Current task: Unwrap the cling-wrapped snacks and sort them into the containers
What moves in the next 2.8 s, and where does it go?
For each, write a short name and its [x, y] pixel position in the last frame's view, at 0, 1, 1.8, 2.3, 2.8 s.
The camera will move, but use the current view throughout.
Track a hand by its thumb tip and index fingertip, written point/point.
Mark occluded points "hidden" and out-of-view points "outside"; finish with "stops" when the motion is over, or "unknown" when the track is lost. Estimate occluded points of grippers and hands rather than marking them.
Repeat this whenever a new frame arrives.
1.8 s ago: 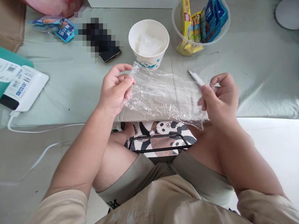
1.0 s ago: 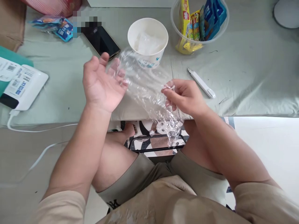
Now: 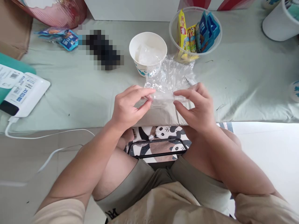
clear cling film sheet: [167, 84] [165, 95] [158, 104] [161, 98] hidden
left hand: [149, 99]/[156, 96] [157, 100]/[153, 92] [142, 95]/[142, 91] [160, 107]/[162, 95] [146, 85]/[144, 89]
right hand: [175, 100]/[173, 93] [171, 101]/[172, 94] [162, 113]/[163, 107] [163, 104]/[165, 93] unknown

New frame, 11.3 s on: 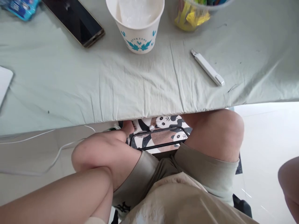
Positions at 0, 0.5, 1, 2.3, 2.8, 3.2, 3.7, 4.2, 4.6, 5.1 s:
white utility knife: [208, 68] [208, 68] [208, 68] [208, 68] [208, 68] [205, 63] [173, 84] [167, 92] [195, 65] [197, 42]
blue snack packet: hidden outside outside outside [139, 69] [149, 54] [157, 56] [134, 41] [144, 63] [159, 79]
clear cling film sheet: hidden outside outside outside [139, 70] [150, 56] [157, 58] [135, 44] [144, 65] [162, 77]

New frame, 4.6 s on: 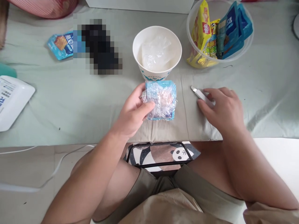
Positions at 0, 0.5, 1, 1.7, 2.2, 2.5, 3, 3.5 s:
white utility knife: [204, 98] [219, 96] stops
blue snack packet: [160, 100] [172, 115] [178, 116] [174, 117] [169, 107] [165, 106] [166, 107] [173, 112]
clear cling film sheet: [159, 102] [179, 115] [199, 110] [199, 108] [187, 92] [178, 104] [179, 101] [200, 102]
left hand: [158, 102]/[156, 85] [174, 111]/[172, 101] [178, 113]/[178, 111] [176, 116]/[176, 110] [169, 106]/[168, 103] [159, 97]/[160, 97] [162, 99]/[161, 98] [186, 126]/[175, 112]
right hand: [200, 100]/[202, 91] [187, 110]/[184, 113] [216, 83]/[205, 95] [212, 90]/[210, 93] [169, 123]/[170, 110] [176, 134]/[173, 137] [181, 113]/[184, 111] [188, 121]/[171, 118]

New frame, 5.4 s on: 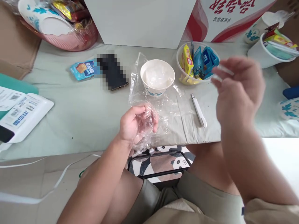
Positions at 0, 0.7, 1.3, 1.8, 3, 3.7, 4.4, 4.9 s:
clear cling film sheet: [150, 106] [169, 105] [169, 107] [160, 103] [157, 139] [159, 142] [154, 112] [174, 109]
left hand: [148, 108]/[142, 120] [146, 104]/[146, 110] [151, 102]/[145, 108] [134, 101]/[140, 108] [119, 118]/[120, 129] [132, 117]/[114, 123] [123, 105]/[114, 117] [139, 107]/[143, 114]
right hand: [215, 80]/[219, 65] [198, 101]/[197, 104] [218, 91]/[209, 94] [209, 97]/[203, 90] [178, 127]/[167, 120] [183, 122]/[183, 120] [193, 107]/[184, 101] [221, 107]/[229, 88]

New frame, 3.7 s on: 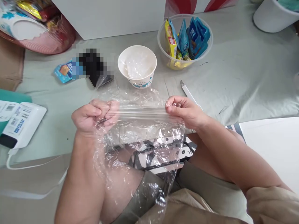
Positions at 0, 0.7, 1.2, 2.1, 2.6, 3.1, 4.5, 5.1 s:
clear cling film sheet: [139, 137] [137, 106] [149, 100] [143, 102] [144, 109] [148, 119] [151, 106] [154, 108]
left hand: [102, 114]/[93, 122] [95, 102]/[93, 116] [107, 103]/[121, 109] [106, 107]/[97, 90] [120, 97]/[114, 86] [116, 92]/[111, 84] unknown
right hand: [164, 113]/[169, 110] [176, 94]/[171, 89] [203, 90]/[213, 65] [181, 99]/[187, 101] [195, 85]/[202, 79] [157, 120]/[159, 120] [171, 122]/[173, 124] [163, 109]/[164, 109]

